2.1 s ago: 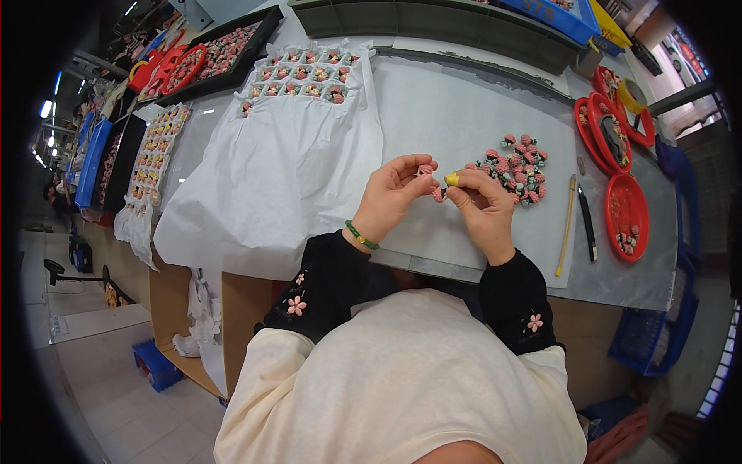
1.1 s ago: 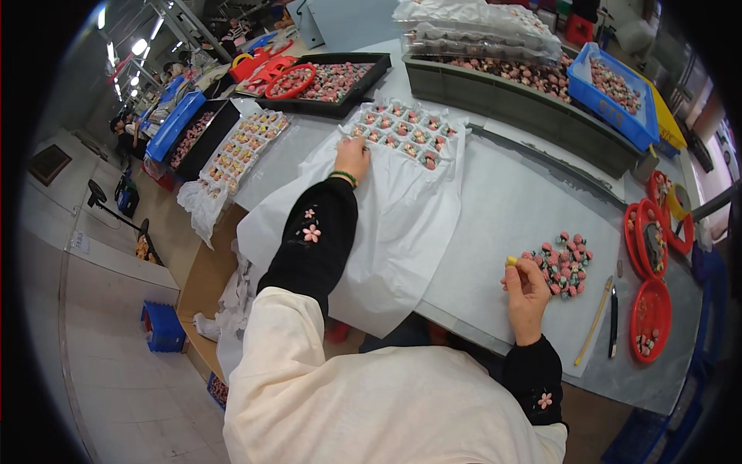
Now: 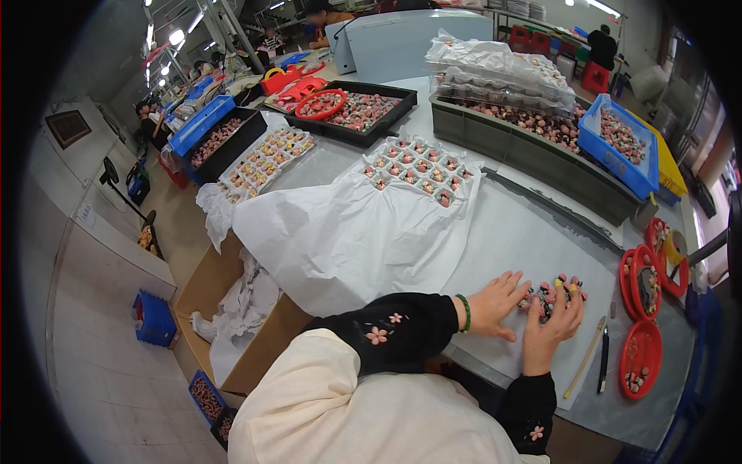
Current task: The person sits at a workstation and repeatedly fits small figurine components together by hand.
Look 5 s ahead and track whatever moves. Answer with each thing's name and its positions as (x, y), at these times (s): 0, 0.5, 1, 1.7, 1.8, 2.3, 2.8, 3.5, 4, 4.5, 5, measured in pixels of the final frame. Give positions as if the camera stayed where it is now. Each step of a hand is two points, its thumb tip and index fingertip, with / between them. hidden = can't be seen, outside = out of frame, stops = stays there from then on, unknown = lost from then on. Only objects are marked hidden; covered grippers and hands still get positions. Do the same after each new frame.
pile of small pink figurines: (554, 298) (542, 292) (544, 287) (539, 279) (537, 275) (541, 283) (555, 272) stops
left hand: (512, 332)/(531, 285) (525, 314)/(534, 277) (517, 287)/(518, 261) (513, 290)/(519, 267) (511, 292)/(520, 267) (515, 291)/(521, 276) (521, 290)/(521, 278) (514, 273)/(515, 264) (517, 280)/(516, 267) (516, 275)/(513, 266) (513, 271)/(510, 265)
right hand: (540, 302)/(558, 287) (551, 283)/(563, 271) (554, 303)/(569, 292) (531, 292)/(554, 271) (531, 286)/(550, 266) (526, 251)/(528, 245) (536, 283)/(541, 272) (536, 277)/(542, 266) (539, 281)/(544, 269) (537, 283)/(541, 276) (532, 287)/(535, 280)

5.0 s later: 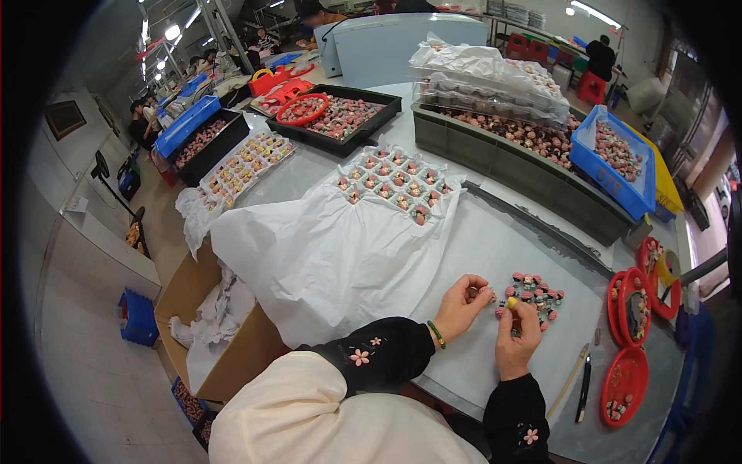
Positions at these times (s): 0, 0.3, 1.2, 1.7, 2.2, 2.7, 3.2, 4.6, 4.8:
small pink-capped figurine: (480, 293) (490, 296) (494, 290) (512, 303) (501, 303) (506, 301) (481, 280) (498, 292) (503, 296)
left hand: (490, 293)/(487, 285) (488, 293)/(486, 286) (494, 292)/(498, 282) (503, 302)/(510, 295) (498, 292)/(505, 294) (499, 294)/(508, 288) (476, 263)/(491, 264) (494, 293)/(502, 278) (497, 303)/(506, 282)
right hand: (509, 312)/(513, 304) (512, 313)/(517, 305) (508, 307)/(513, 299) (507, 312)/(516, 301) (505, 310)/(509, 301) (505, 309)/(522, 293) (515, 271)/(521, 261) (499, 304)/(515, 290) (503, 301)/(517, 288)

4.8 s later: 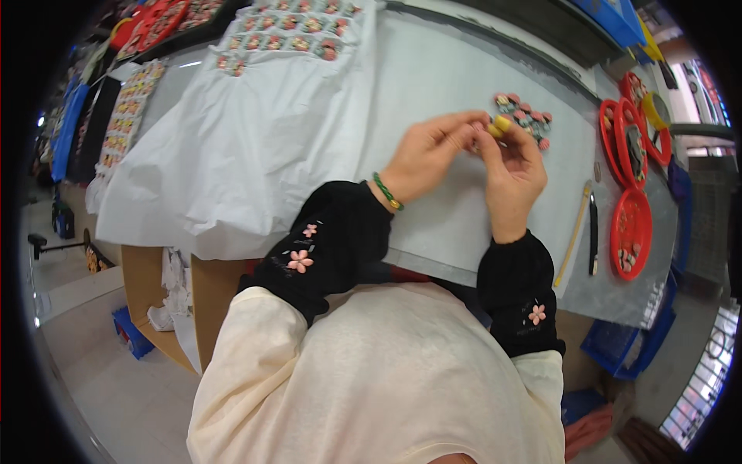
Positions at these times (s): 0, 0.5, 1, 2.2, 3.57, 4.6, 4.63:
small pink-capped figurine: (479, 130) (376, 50) hidden (262, 69) stops
small pink-capped figurine: hidden hidden hidden (484, 140) (445, 160) (462, 130) (462, 131)
left hand: (472, 140)/(478, 111) (395, 62)/(387, 35) (279, 62)/(263, 54) (475, 138)/(489, 118) (471, 125)/(476, 142) (455, 121)/(465, 109) (454, 122)/(464, 108)
right hand: (481, 137)/(496, 117) (496, 137)/(494, 123) (495, 138)/(492, 126) (488, 143)/(488, 131) (481, 147)/(491, 124) (489, 149)/(502, 131) (488, 149)/(499, 131)

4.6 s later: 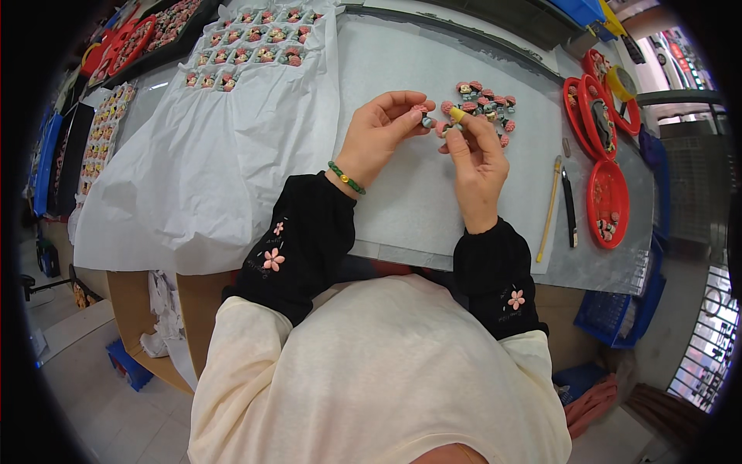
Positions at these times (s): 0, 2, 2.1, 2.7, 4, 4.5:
small pink-capped figurine: (423, 116) (254, 80) stops
small pink-capped figurine: hidden (434, 94) (436, 97) (428, 124) (419, 127) (435, 130)
left hand: (416, 110)/(425, 97) (439, 104)/(443, 90) (436, 101)/(440, 91) (418, 121)/(428, 108) (423, 133)/(428, 114) (430, 137)/(438, 116)
right hand: (451, 132)/(461, 113) (475, 123)/(489, 107) (475, 123)/(489, 108) (440, 135)/(452, 119) (437, 138)/(451, 114) (439, 131)/(443, 123)

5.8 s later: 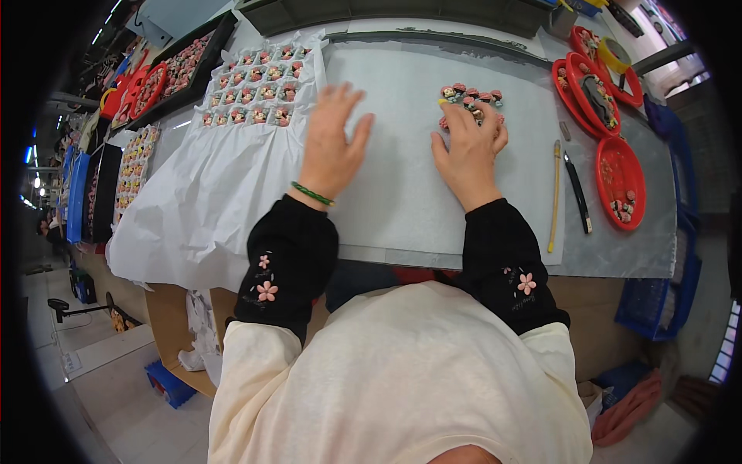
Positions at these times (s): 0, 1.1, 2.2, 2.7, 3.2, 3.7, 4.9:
small pink-capped figurine: hidden (412, 132) (419, 133) (415, 139) (408, 143) hidden (193, 147)
left hand: (366, 121)/(352, 94) (405, 133)/(415, 115) (417, 136)/(426, 129) (417, 143)/(423, 123) (425, 151)/(428, 121) (200, 113)/(192, 113) (407, 147)/(411, 130)
right hand: (443, 131)/(446, 107) (424, 140)/(434, 122) (432, 146)/(436, 122) (435, 148)/(439, 130) (434, 141)/(434, 132) (447, 138)/(438, 132) (441, 117)/(440, 99)

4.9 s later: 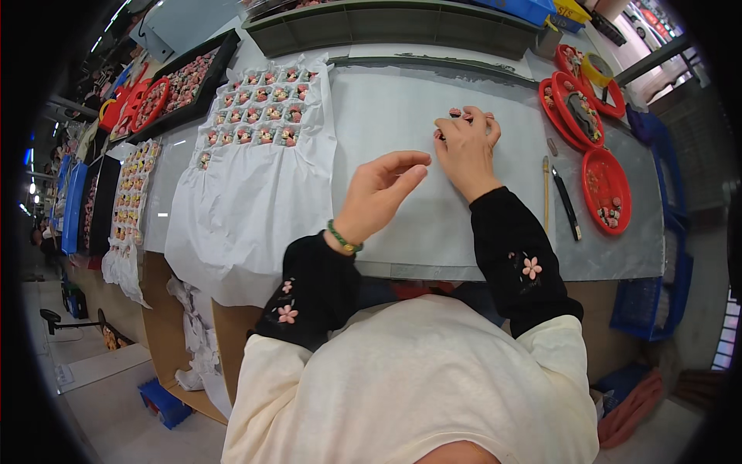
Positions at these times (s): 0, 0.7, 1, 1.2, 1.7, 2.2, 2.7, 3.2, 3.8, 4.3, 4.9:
small pink-capped figurine: hidden (430, 156) (418, 156) (412, 166) (428, 155) (433, 160) (430, 160) (297, 133) (245, 148) (217, 158) (217, 158)
left hand: (417, 166)/(419, 150) (422, 159)/(430, 144) (414, 151)/(422, 141) (411, 148)/(420, 142) (419, 148)/(431, 150) (425, 166)/(433, 146) (433, 170)/(437, 146) (309, 143)/(305, 109) (241, 154)/(220, 144) (337, 151)/(323, 122) (420, 160)/(423, 134)
right hand: (444, 139)/(443, 121) (439, 166)/(451, 145) (434, 146)/(441, 132) (454, 117)/(461, 104) (438, 160)/(441, 139) (442, 165)/(451, 143) (440, 162)/(442, 156) (466, 156)/(454, 151) (456, 158)/(443, 157) (472, 160)/(470, 144) (447, 154)/(453, 132)

